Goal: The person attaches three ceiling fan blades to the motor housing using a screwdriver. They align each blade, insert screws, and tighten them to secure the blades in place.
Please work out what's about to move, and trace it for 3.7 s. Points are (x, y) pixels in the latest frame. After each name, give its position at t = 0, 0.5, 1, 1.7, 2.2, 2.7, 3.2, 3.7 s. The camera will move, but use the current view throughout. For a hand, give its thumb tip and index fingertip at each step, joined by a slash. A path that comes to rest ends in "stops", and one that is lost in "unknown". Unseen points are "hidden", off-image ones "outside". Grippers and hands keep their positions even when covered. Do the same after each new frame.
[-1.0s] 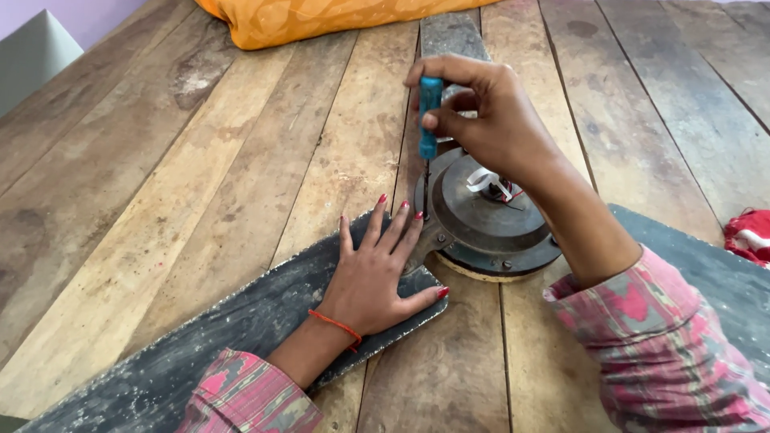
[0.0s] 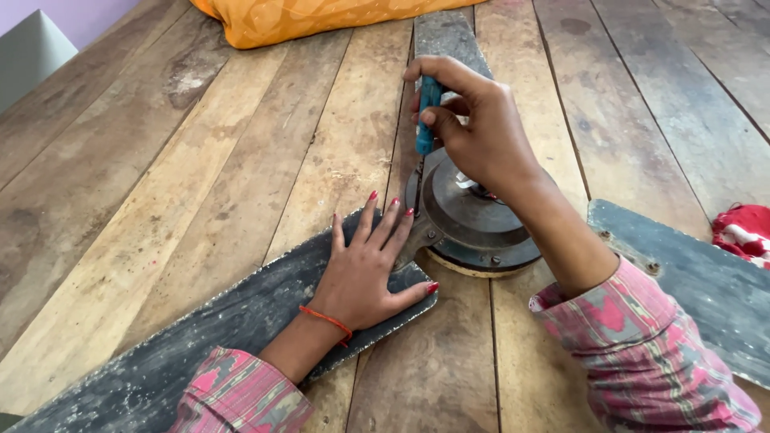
blue-handled screwdriver: (423, 144) (535, 244) (536, 274) (549, 260) stops
left hand: (432, 287)/(406, 209) (449, 200)/(457, 266) (455, 189)/(468, 269) (456, 181)/(466, 264) (457, 181)/(465, 264) (465, 183)/(468, 267) (469, 187)/(471, 270) (471, 188)/(471, 271)
right hand: (428, 111)/(411, 76) (564, 127)/(508, 189) (551, 166)/(511, 227) (578, 152)/(527, 214) stops

